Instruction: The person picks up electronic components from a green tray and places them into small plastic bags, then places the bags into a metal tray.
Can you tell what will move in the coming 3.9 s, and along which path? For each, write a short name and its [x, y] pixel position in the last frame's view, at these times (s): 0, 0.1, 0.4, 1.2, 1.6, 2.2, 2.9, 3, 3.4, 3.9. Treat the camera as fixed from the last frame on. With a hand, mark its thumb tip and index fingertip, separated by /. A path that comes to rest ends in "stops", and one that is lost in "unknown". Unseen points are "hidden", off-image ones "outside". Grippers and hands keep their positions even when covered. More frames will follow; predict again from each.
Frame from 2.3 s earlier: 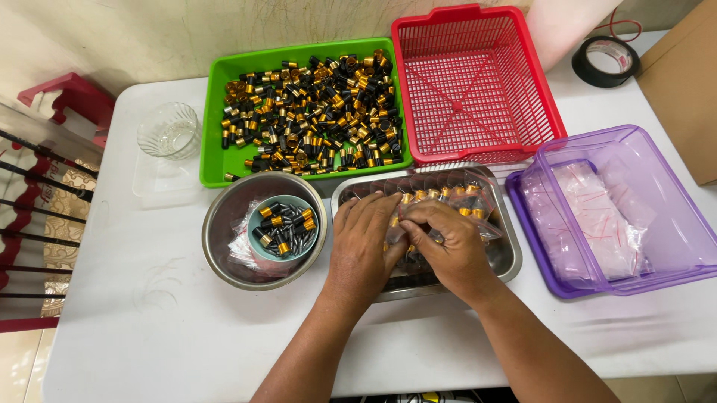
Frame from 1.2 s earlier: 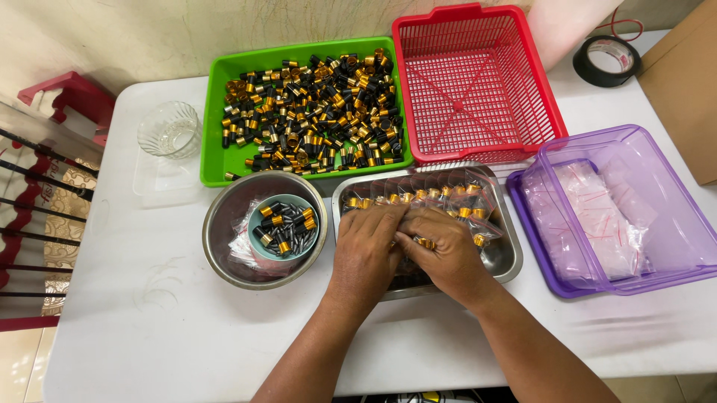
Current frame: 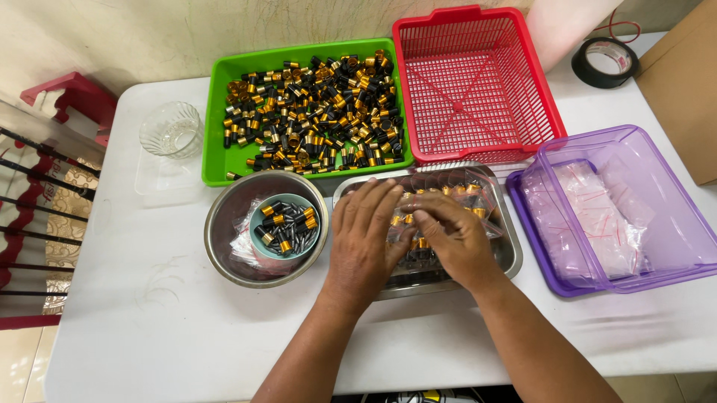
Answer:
left hand: [412, 224]/[397, 185] [413, 226]/[402, 187] [410, 227]/[401, 197] [413, 228]/[402, 203] stops
right hand: [420, 210]/[403, 206] [412, 217]/[394, 213] [406, 223]/[388, 222] [436, 201]/[418, 203] [435, 203]/[416, 206] [423, 219]/[405, 222] [408, 223]/[399, 238] [411, 222]/[403, 241] [407, 223]/[399, 232] [402, 224]/[393, 226]

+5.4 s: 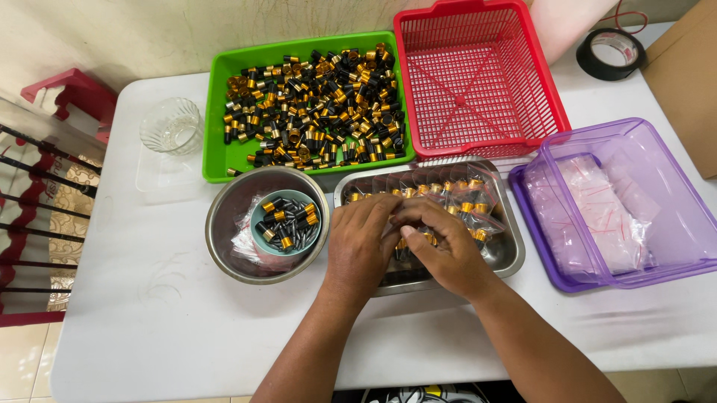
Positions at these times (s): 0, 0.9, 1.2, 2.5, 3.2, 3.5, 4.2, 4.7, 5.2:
left hand: [408, 222]/[400, 199] [405, 223]/[401, 200] [406, 219]/[401, 199] [405, 224]/[398, 193] [425, 264]/[418, 214] [420, 248]/[420, 236] [419, 244]/[415, 231] [431, 239]/[424, 221] [427, 234]/[421, 220]
right hand: [405, 225]/[389, 224] [408, 219]/[391, 221] [411, 218]/[394, 211] [405, 220]/[398, 218] [467, 176]/[447, 181] [464, 179]/[446, 186] [402, 208]/[389, 208] [298, 246]/[290, 249] [274, 251]/[270, 246]

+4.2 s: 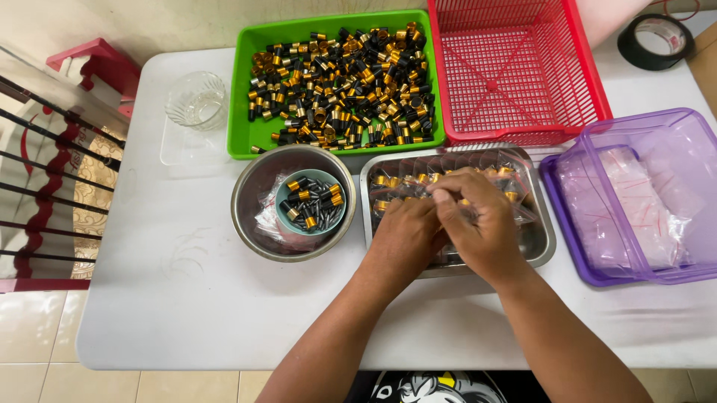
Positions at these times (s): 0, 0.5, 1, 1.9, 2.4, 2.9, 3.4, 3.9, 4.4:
left hand: [446, 231]/[443, 217] [456, 226]/[450, 208] [454, 221]/[449, 206] [436, 198]/[435, 179] [439, 198]/[441, 191] [427, 190]/[433, 191] [429, 191]/[433, 191] [430, 194]/[433, 196] [427, 200]/[430, 192]
right hand: [441, 189]/[426, 189] [327, 225]/[318, 228] [301, 230]/[296, 225] [441, 207]/[435, 187] [451, 197]/[443, 189] [437, 205]/[436, 189] stops

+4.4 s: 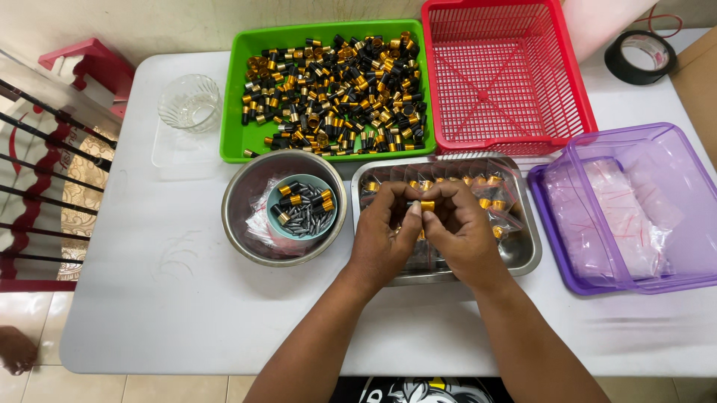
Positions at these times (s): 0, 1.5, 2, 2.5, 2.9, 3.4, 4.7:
right hand: [423, 212]/[421, 197] [430, 205]/[419, 201] [420, 214]/[417, 193] [427, 212]/[420, 202] [434, 198]/[420, 201] [421, 212]/[415, 195] [426, 214]/[425, 201]

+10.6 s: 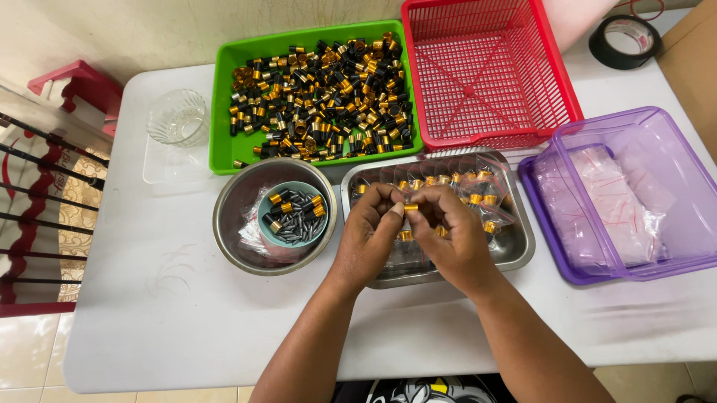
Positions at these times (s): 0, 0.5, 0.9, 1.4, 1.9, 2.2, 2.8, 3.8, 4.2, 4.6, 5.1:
small clear zip bag: hidden hidden hidden hidden [408, 235] [401, 210] [387, 206] [403, 218] stops
gold and black cap component: [411, 207] [409, 211] [410, 212] [477, 168] [471, 175] [466, 178] [456, 181] [420, 200] [415, 206] [400, 205] [400, 202]
left hand: [398, 204]/[406, 202] [398, 204]/[406, 203] [398, 204]/[406, 202] [380, 192]/[374, 189] [415, 245]/[413, 239] [395, 203]/[404, 205] [397, 216]/[407, 179] [431, 230]/[403, 193] [432, 231]/[406, 193] [402, 211]/[415, 207] [389, 201]/[420, 234]
right hand: [414, 210]/[407, 201] [410, 220]/[409, 203] [408, 219]/[409, 203] [489, 172]/[486, 164] [486, 174]/[480, 168] [481, 175]/[475, 170] [473, 178]/[464, 173] [430, 204]/[434, 189] [424, 210]/[430, 198] [414, 211]/[413, 202] [407, 217]/[403, 204]

